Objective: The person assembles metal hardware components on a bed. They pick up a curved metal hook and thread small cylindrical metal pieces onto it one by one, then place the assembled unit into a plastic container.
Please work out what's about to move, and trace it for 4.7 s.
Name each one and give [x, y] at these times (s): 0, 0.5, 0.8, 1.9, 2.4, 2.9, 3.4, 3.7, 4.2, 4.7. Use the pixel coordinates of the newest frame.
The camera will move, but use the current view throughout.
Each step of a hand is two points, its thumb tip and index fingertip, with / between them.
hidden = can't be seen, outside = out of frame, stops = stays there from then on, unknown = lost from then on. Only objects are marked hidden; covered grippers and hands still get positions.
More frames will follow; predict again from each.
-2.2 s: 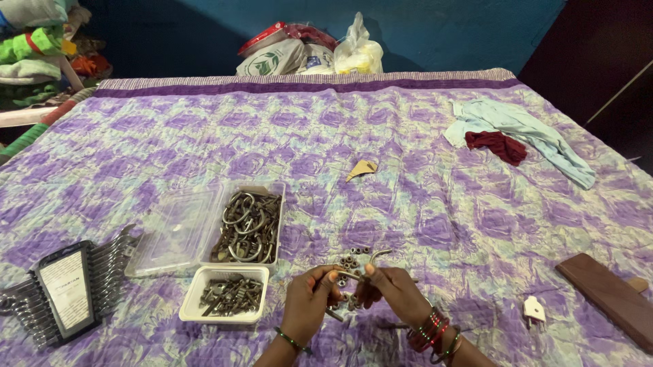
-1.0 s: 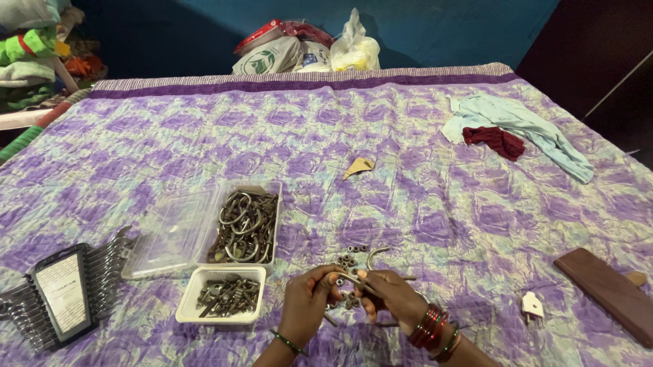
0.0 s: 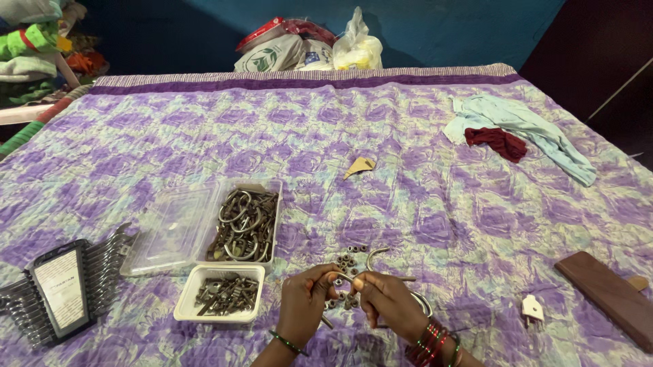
curved metal J-hook: [342, 275] [310, 257] [272, 211] [243, 215] stops
curved metal J-hook: [370, 263] [370, 263] [370, 263] [370, 263] [371, 296] [315, 269] [283, 272] [284, 280] [302, 284] [326, 297]
small metal nut: hidden hidden hidden hidden hidden hidden hidden [354, 302] [374, 276] [370, 256]
left hand: [335, 272]/[340, 271] [292, 254]/[294, 252] [264, 202]/[265, 203] [329, 229]/[332, 226] [361, 262]/[361, 259] [316, 241]/[317, 223] [293, 253]/[304, 242] [301, 258]/[312, 245] [305, 258]/[317, 250] [319, 265]/[333, 261]
right hand: [357, 281]/[353, 293] [349, 299]/[349, 291] [358, 319]/[358, 311] [394, 302]/[392, 289] [393, 268]/[394, 263] [369, 269]/[371, 267] [347, 301]/[339, 291] [360, 307]/[362, 298] [373, 277]/[374, 274] [376, 265]/[371, 254]

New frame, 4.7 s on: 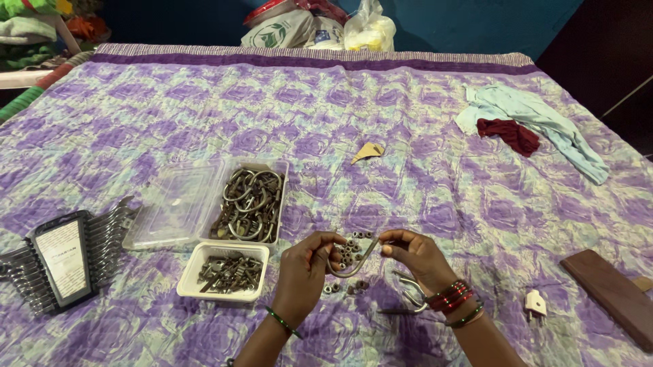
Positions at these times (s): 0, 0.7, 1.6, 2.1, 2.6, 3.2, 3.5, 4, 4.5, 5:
curved metal J-hook: [345, 274] [327, 275] [326, 281] [327, 281] [327, 283] [330, 281] [329, 279] [325, 283] stops
small metal nut: [379, 240] [365, 260] [364, 269] stops
left hand: [329, 244]/[342, 241] [313, 237]/[322, 228] [319, 238]/[326, 237] [318, 236]/[325, 237] [320, 239]/[329, 239] [326, 239]/[333, 238] [324, 237]/[332, 237] [306, 233]/[317, 234] [316, 234]/[326, 238] [317, 231]/[326, 234]
right hand: [384, 249]/[379, 238] [370, 264]/[362, 255] [366, 269]/[356, 257] [361, 267]/[353, 263] [361, 271]/[357, 271] [358, 266]/[357, 277] [360, 266]/[358, 271] [361, 276]/[359, 265] [359, 265]/[362, 289] [362, 269]/[356, 265]

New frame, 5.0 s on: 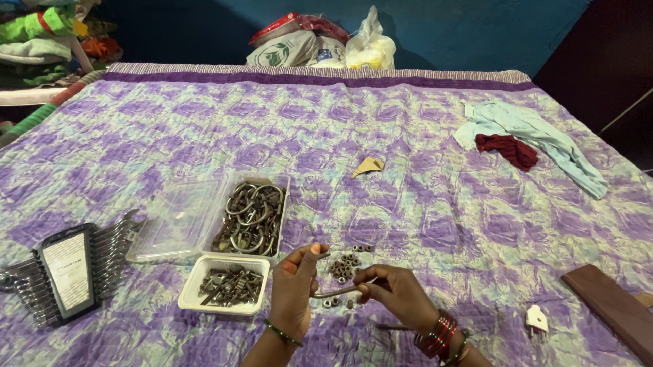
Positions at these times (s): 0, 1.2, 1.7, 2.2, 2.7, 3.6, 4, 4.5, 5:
right hand: [362, 285]/[356, 282] [366, 277]/[355, 281] [357, 288]/[352, 281] [360, 281]/[360, 300] [362, 275]/[361, 299] [360, 284]/[360, 294] [359, 281]/[363, 304] [363, 274]/[363, 301] [364, 279]/[356, 282]

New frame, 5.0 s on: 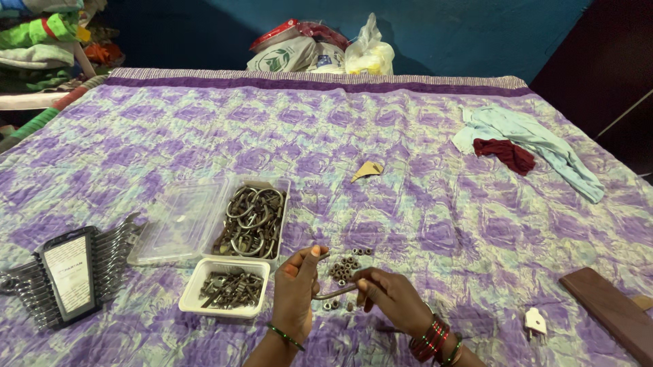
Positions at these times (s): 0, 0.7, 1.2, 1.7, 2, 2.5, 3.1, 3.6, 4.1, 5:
right hand: [364, 281]/[356, 284] [361, 281]/[367, 309] [359, 282]/[358, 305] [359, 283]/[359, 303] [357, 286]/[362, 307] [359, 282]/[365, 309] [359, 288]/[359, 297] [362, 278]/[364, 304] [366, 283]/[357, 283] [362, 280]/[358, 293]

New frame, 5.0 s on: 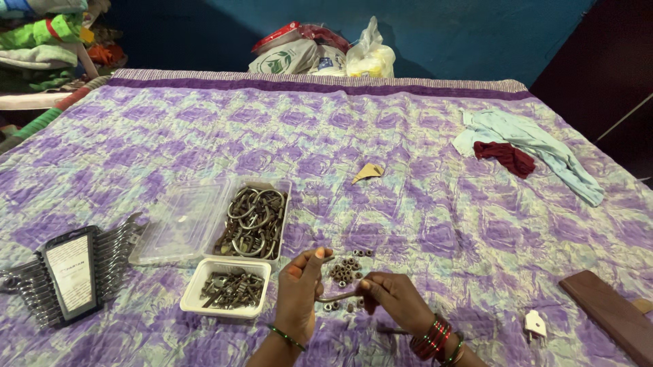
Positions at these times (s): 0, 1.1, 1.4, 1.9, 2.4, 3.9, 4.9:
right hand: [363, 282]/[359, 295] [369, 282]/[358, 278] [361, 281]/[360, 301] [364, 281]/[362, 296] [367, 286]/[356, 277] [359, 290]/[353, 288] [356, 298]/[353, 289]

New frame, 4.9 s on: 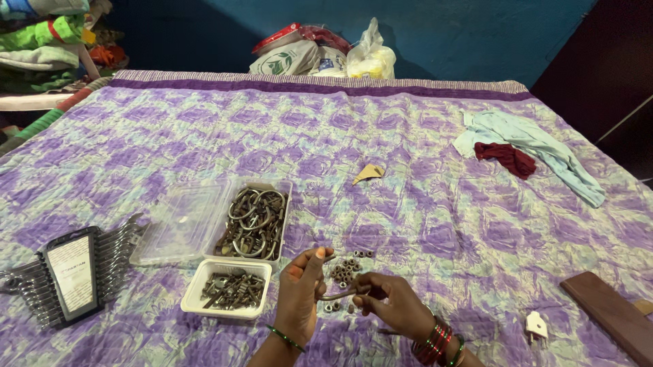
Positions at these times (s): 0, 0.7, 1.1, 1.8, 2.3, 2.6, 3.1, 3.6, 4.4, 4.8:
left hand: [321, 252]/[331, 254] [322, 253]/[332, 254] [323, 252]/[333, 255] [326, 254]/[336, 257] [329, 256]/[338, 259] [329, 256]/[339, 258] [333, 257]/[342, 260] [331, 256]/[341, 260] stops
right hand: [357, 298]/[353, 288] [358, 294]/[354, 282] [358, 294]/[354, 283] [354, 294]/[354, 301] [354, 291]/[356, 303] [352, 298]/[354, 301] [352, 298]/[355, 302] [357, 292]/[359, 307] [360, 286]/[364, 304] [359, 289]/[355, 291]

